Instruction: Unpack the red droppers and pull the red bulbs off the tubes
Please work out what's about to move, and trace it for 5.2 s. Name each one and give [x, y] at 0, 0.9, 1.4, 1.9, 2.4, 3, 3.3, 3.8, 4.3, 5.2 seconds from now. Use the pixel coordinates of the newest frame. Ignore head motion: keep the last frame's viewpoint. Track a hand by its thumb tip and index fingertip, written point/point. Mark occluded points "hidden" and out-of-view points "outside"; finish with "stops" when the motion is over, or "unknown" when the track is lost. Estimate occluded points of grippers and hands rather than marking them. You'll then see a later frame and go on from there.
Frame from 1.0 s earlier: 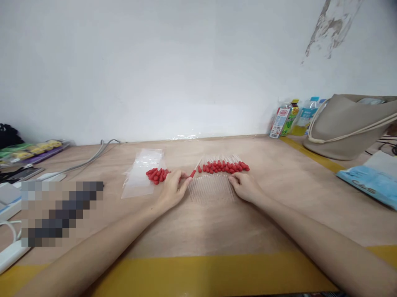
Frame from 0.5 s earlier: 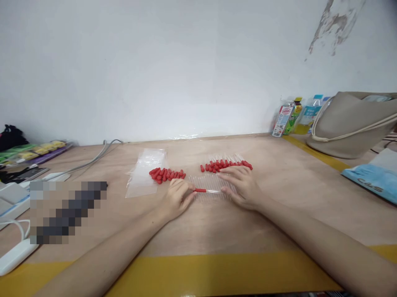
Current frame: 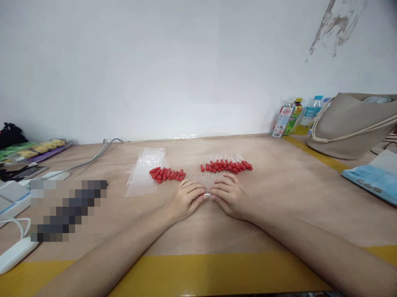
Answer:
red dropper bulb: [202, 196] [203, 199] [183, 174] [173, 171] hidden hidden hidden hidden hidden hidden
clear dropper tube: [212, 196] [213, 199] [237, 174] [237, 183] hidden hidden hidden hidden hidden hidden
red dropper bulb: [202, 168] [202, 168] [202, 168] [202, 168] [202, 168] [202, 168] [204, 169] [199, 163] [201, 192] [205, 201]
clear dropper tube: hidden hidden hidden hidden hidden hidden hidden [206, 153] [215, 192] [213, 200]
left hand: [205, 198]/[208, 192] [205, 202]/[208, 202] [181, 178]/[184, 174] [180, 171]/[176, 169] [187, 167]/[184, 168] [205, 168]/[200, 169] [205, 165]/[198, 168] [199, 164]/[197, 166] [200, 195]/[199, 195] [206, 201]/[207, 202]
right hand: [213, 197]/[209, 194] [219, 202]/[210, 200] [238, 174]/[239, 179] [238, 181]/[234, 180] [234, 180]/[233, 180] [236, 178]/[236, 183] [236, 178]/[236, 182] [236, 171]/[234, 168] [215, 196]/[210, 186] [220, 200]/[212, 199]

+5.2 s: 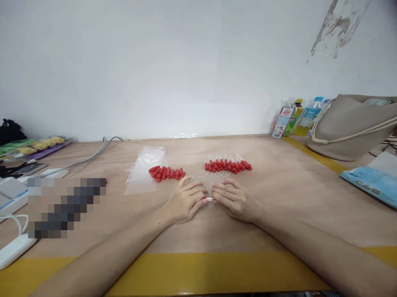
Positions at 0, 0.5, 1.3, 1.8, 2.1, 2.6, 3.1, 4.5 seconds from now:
red dropper bulb: [203, 200] [190, 186] [152, 164] hidden hidden hidden hidden hidden
clear dropper tube: [212, 199] [229, 171] [236, 183] hidden hidden hidden hidden hidden
red dropper bulb: hidden [207, 167] [207, 167] [207, 167] [207, 166] [199, 159] [196, 190] [203, 199]
clear dropper tube: hidden hidden hidden hidden hidden [201, 146] [211, 187] [212, 198]
left hand: [205, 200]/[206, 202] [190, 187]/[193, 186] [160, 162]/[157, 158] [180, 159]/[178, 160] [208, 171]/[202, 169] [199, 161]/[196, 166] [191, 194]/[191, 194] [204, 200]/[207, 199]
right hand: [219, 199]/[210, 198] [234, 175]/[230, 174] [236, 180]/[234, 178] [234, 176]/[235, 180] [236, 174]/[238, 180] [238, 171]/[237, 175] [218, 194]/[211, 178] [220, 198]/[208, 197]

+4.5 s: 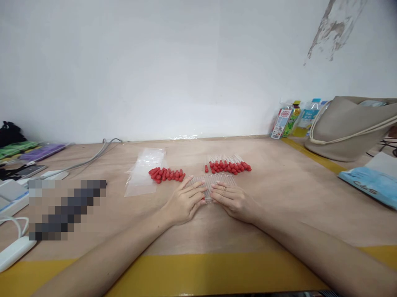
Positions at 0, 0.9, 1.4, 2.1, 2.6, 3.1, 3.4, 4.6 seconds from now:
red dropper bulb: [203, 200] [144, 162] [148, 171] stops
clear dropper tube: [212, 199] [239, 181] [239, 186] hidden hidden hidden hidden hidden
red dropper bulb: [207, 169] [207, 169] [207, 169] [208, 168] [195, 179] [202, 194] [205, 199] [195, 190]
clear dropper tube: hidden hidden hidden hidden [209, 171] [216, 195] [214, 199] [240, 173]
left hand: [203, 201]/[207, 200] [150, 165]/[147, 162] [143, 163]/[145, 164] [209, 168]/[202, 170] [191, 183]/[190, 183] [197, 198]/[199, 197] [208, 203]/[210, 193] [194, 193]/[198, 188]
right hand: [220, 199]/[208, 198] [243, 181]/[243, 186] [236, 180]/[236, 184] [240, 173]/[242, 181] [235, 173]/[231, 164] [217, 200]/[211, 189] [217, 201]/[209, 196] [244, 178]/[238, 171]

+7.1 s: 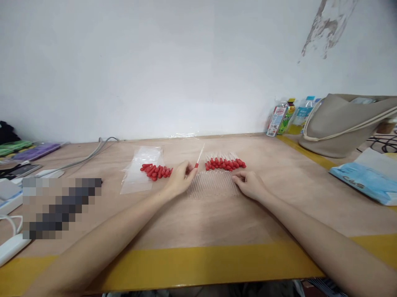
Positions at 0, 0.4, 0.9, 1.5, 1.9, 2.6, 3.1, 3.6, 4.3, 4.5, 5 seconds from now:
red dropper bulb: [196, 167] [190, 185] [200, 191] [202, 196] [201, 197] [195, 194] [150, 164] [149, 161] hidden hidden hidden
clear dropper tube: [200, 154] [208, 176] [213, 191] [210, 196] [210, 197] [212, 193] [229, 171] [227, 179] [226, 182] hidden hidden
left hand: [196, 168]/[194, 173] [188, 189]/[185, 190] [196, 195]/[198, 194] [203, 198]/[206, 195] [203, 197]/[205, 197] [195, 194]/[198, 194] [157, 163]/[157, 157] [148, 162]/[149, 161] [162, 161]/[160, 156] [194, 162]/[190, 164] [214, 157]/[208, 163]
right hand: [235, 177]/[233, 179] [237, 169]/[233, 163] [215, 194]/[210, 189] [212, 198]/[205, 193] [213, 200]/[206, 197] [225, 193]/[214, 191] [233, 174]/[230, 171] [228, 179]/[224, 177] [223, 180]/[222, 173] [231, 173]/[229, 173] [233, 172]/[230, 173]

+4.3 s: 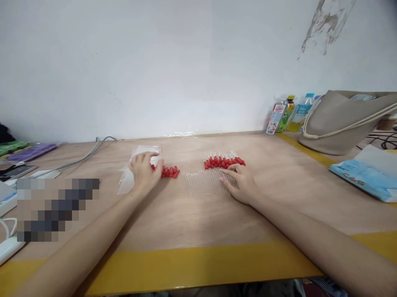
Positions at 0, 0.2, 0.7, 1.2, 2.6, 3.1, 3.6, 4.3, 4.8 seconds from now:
red dropper bulb: hidden hidden [208, 164] [188, 181] [199, 192] [197, 192] [176, 170] [150, 162] [145, 166]
clear dropper tube: hidden hidden hidden [203, 170] [207, 192] [208, 193] [222, 170] [219, 179] [217, 182]
left hand: [161, 160]/[158, 156] [193, 161]/[189, 163] [213, 156]/[207, 161] [185, 185]/[183, 187] [200, 194]/[203, 192] [199, 194]/[201, 193] [176, 174]/[181, 168] [153, 164]/[147, 161] [154, 162]/[150, 165]
right hand: [223, 179]/[221, 172] [230, 172]/[228, 172] [232, 171]/[229, 172] [224, 178]/[221, 165] [211, 194]/[206, 193] [214, 195]/[207, 192] [225, 173]/[220, 169] [217, 180]/[217, 179] [215, 181]/[218, 179]

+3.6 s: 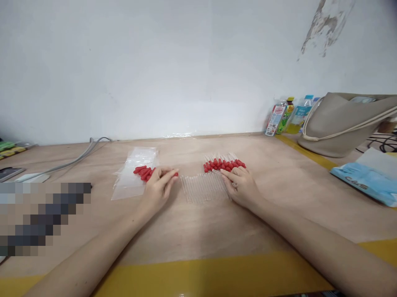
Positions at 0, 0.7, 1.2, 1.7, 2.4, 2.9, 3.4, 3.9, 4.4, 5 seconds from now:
red dropper bulb: [174, 174] [146, 165] [141, 170] hidden hidden hidden hidden hidden hidden hidden
clear dropper tube: [222, 174] [219, 183] [218, 186] hidden hidden hidden hidden hidden hidden hidden
red dropper bulb: hidden hidden hidden [207, 168] [206, 157] [188, 184] [196, 189] [197, 198] [183, 195] [178, 179]
clear dropper tube: hidden hidden hidden hidden [213, 151] [205, 173] [211, 190] [207, 197] [212, 189] [221, 179]
left hand: [174, 178]/[180, 171] [150, 167]/[143, 164] [150, 165]/[147, 168] [206, 165]/[202, 165] [211, 155]/[208, 161] [184, 189]/[182, 188] [191, 193]/[190, 191] [199, 199]/[198, 199] [183, 194]/[186, 197] [175, 184]/[182, 172]
right hand: [226, 177]/[221, 172] [218, 184]/[218, 183] [215, 186]/[218, 183] [236, 167]/[239, 180] [232, 167]/[229, 174] [236, 164]/[233, 170] [213, 191]/[209, 186] [211, 199]/[210, 199] [222, 192]/[215, 189] [221, 177]/[215, 176]

